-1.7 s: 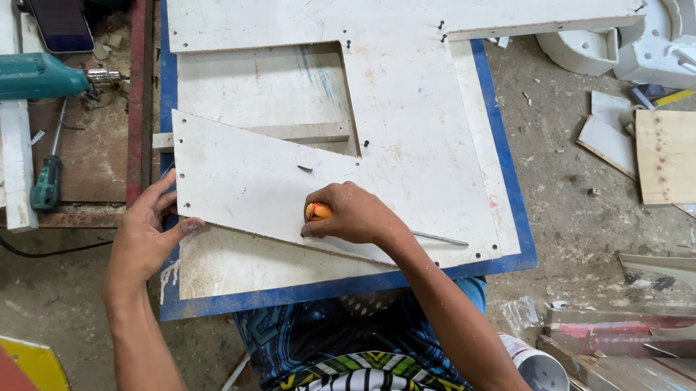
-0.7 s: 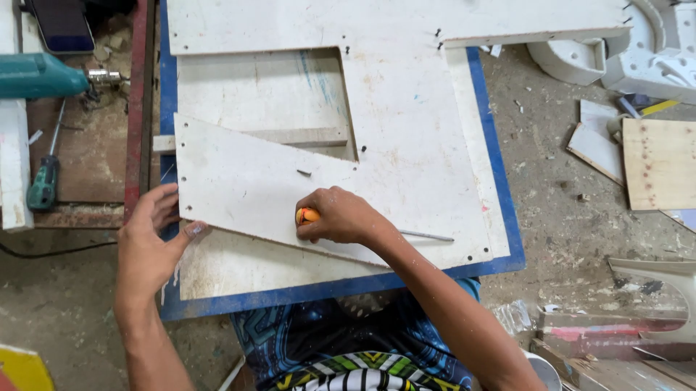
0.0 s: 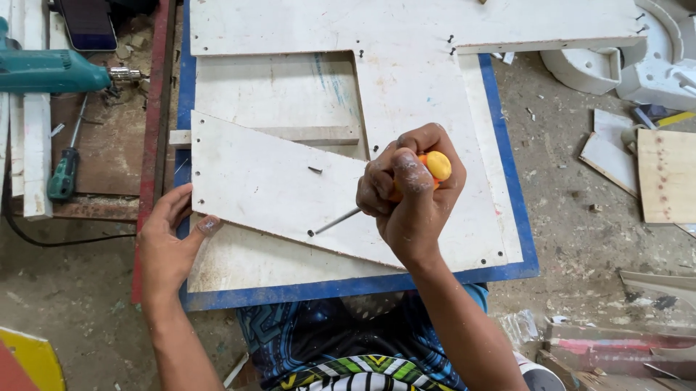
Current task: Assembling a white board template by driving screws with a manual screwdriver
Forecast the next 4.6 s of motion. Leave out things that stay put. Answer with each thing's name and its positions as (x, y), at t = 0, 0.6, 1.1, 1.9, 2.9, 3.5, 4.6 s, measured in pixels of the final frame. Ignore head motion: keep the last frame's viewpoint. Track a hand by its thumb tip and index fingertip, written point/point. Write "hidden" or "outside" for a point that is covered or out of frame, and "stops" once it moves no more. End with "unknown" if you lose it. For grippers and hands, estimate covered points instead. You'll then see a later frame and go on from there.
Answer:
orange-handled screwdriver: (400, 185) (388, 182) (322, 183) (368, 199) (363, 182) (359, 194) (325, 196)
right hand: (399, 149)/(405, 164) (381, 143)/(389, 160) (326, 173)/(309, 151) (370, 201)/(384, 165) (352, 165)/(363, 142) (325, 189)/(395, 181) (348, 197)/(321, 167)

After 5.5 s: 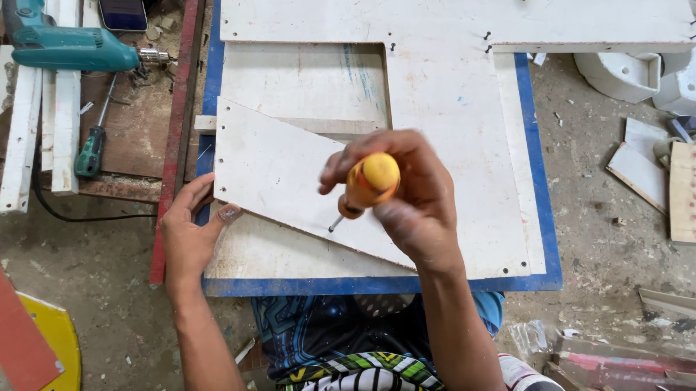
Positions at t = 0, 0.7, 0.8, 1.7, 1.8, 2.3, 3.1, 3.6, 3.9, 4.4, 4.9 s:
left hand: (237, 206)/(214, 175) (238, 206)/(215, 175) (237, 206)/(214, 175) (237, 206)/(214, 176) (237, 206)/(214, 176) (238, 207)/(213, 176) (237, 205)/(212, 176) (235, 206)/(206, 172) (365, 230)/(339, 196) (354, 225)/(373, 218) (347, 219)/(365, 190)
right hand: (382, 196)/(367, 162) (399, 199)/(376, 146) (389, 186)/(347, 153) (368, 210)/(364, 167) (355, 208)/(384, 167) (386, 211)/(345, 184) (363, 197)/(386, 146) (355, 195)/(394, 161) (340, 220)/(387, 180) (382, 214)/(353, 176) (376, 212)/(344, 175)

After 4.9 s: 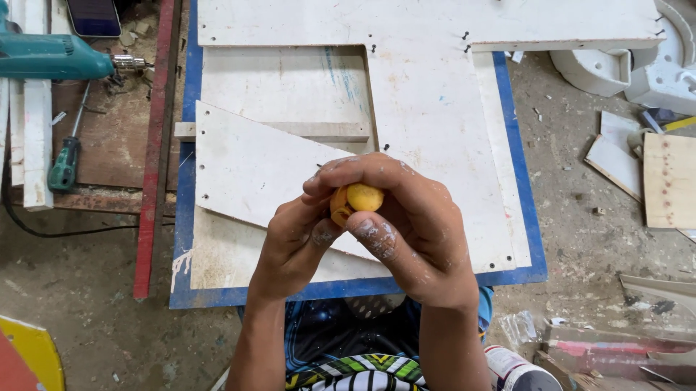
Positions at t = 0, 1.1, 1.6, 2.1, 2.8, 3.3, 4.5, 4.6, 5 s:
orange-handled screwdriver: (348, 204) (351, 193) (361, 213) (350, 218) (326, 195) (361, 192) (356, 180) (348, 189) (344, 208)
left hand: (335, 222)/(353, 193) (375, 221)/(352, 205) (377, 205)/(366, 200) (382, 216)/(359, 214) (370, 215)/(355, 201) (384, 218)/(376, 187) (342, 207)/(348, 194) (350, 219)/(340, 190) (318, 198)/(343, 204)
right hand: (364, 216)/(330, 180) (331, 217)/(384, 192) (323, 220)/(354, 189) (309, 242)/(371, 181) (344, 212)/(325, 169) (334, 210)/(337, 157) (329, 206)/(377, 174) (319, 215)/(371, 173) (367, 238)/(324, 175)

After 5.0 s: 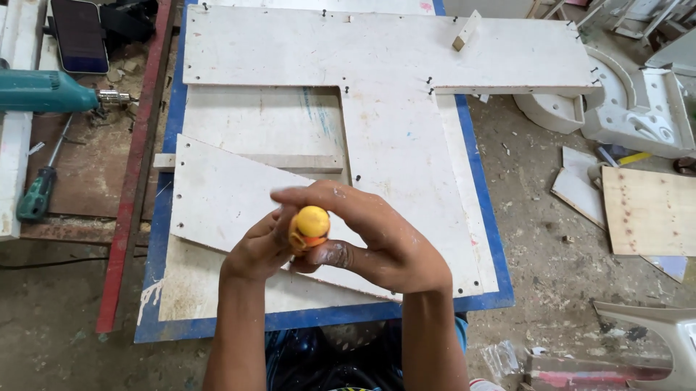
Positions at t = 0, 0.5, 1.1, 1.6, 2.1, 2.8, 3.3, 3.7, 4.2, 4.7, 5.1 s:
orange-handled screwdriver: (307, 231) (302, 222) (299, 235) (301, 248) (296, 230) (313, 243) (303, 226) (288, 236) (310, 196) (315, 214) (323, 243)
small black screw: hidden (285, 271) (289, 290) (286, 298) (283, 306) hidden hidden hidden hidden hidden (293, 278)
left hand: (286, 224)/(312, 229) (283, 217)/(310, 203) (284, 223)/(303, 243) (336, 257)/(315, 238) (327, 259)/(308, 261) (322, 213)/(319, 227) (323, 225)/(310, 250) (320, 226)/(304, 239) (328, 244)/(315, 238) (336, 242)/(334, 228) (308, 257)/(308, 234)
right hand: (316, 255)/(281, 199) (299, 246)/(278, 187) (309, 262)/(275, 195) (253, 301)/(299, 242) (257, 277)/(316, 275) (275, 282)/(262, 302) (244, 188)/(288, 260) (282, 305)/(278, 307) (268, 145)/(276, 211) (278, 249)/(308, 267) (303, 185)/(331, 243)

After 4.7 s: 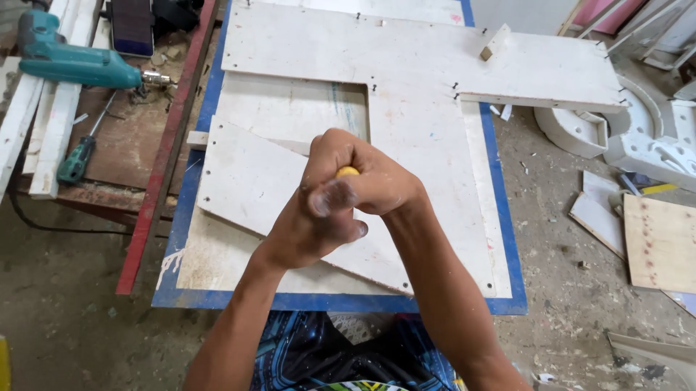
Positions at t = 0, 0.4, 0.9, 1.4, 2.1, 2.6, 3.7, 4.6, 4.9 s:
orange-handled screwdriver: (341, 187) (351, 207) (455, 241) (521, 298) (557, 321) (528, 325) (475, 300) (300, 198) (300, 199)
large white cut-out board: (419, 163) (419, 163) (419, 163) (428, 165) (437, 169) stops
small black screw: hidden hidden (328, 194) (219, 171) (224, 235) (231, 236) (239, 239) (238, 243) (242, 251)
left hand: (356, 223)/(355, 208) (327, 235)/(328, 214) (324, 195)/(328, 193) (215, 175)/(231, 172) (214, 239)/(224, 241) (223, 241)/(231, 232) (235, 255)/(240, 236) (237, 250)/(227, 235) (243, 258)/(233, 241)
right hand: (310, 206)/(334, 230) (338, 148)/(358, 209) (477, 205)/(454, 238) (487, 268)/(516, 277) (544, 266)/(541, 279) (555, 284)/(529, 280) (506, 264)/(499, 273) (322, 151)/(326, 181) (326, 146)/(330, 177)

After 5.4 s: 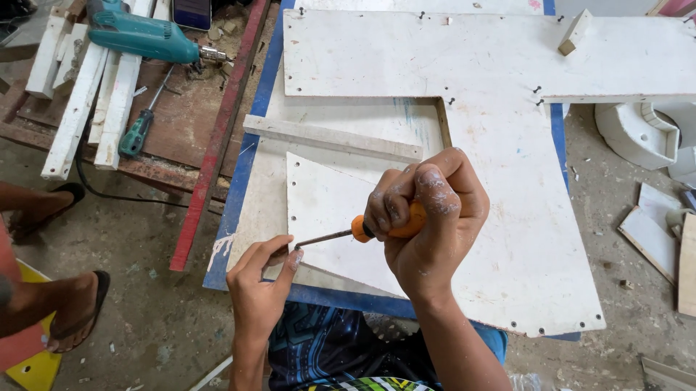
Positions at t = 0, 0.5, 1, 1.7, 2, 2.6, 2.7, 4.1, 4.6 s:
orange-handled screwdriver: (385, 223) (364, 231) (287, 232) (292, 225) (317, 221) (303, 197) (305, 210) (318, 190) (334, 195)
small black screw: (297, 245) (298, 251) hidden hidden hidden hidden hidden (310, 260) hidden
left hand: (298, 256)/(293, 240) (304, 256)/(300, 247) (302, 257)/(287, 253) (298, 260)/(289, 236) (346, 218)/(332, 213) (348, 225)/(327, 192) (349, 229)/(335, 203) (335, 209)/(326, 208) (359, 219)/(346, 205)
right hand: (425, 170)/(420, 202) (366, 218)/(360, 214) (262, 259)/(286, 208) (293, 252)/(284, 207) (273, 247)/(320, 193) (249, 229)/(334, 192) (256, 249)/(318, 197) (311, 209)/(327, 187) (299, 231)/(352, 219)

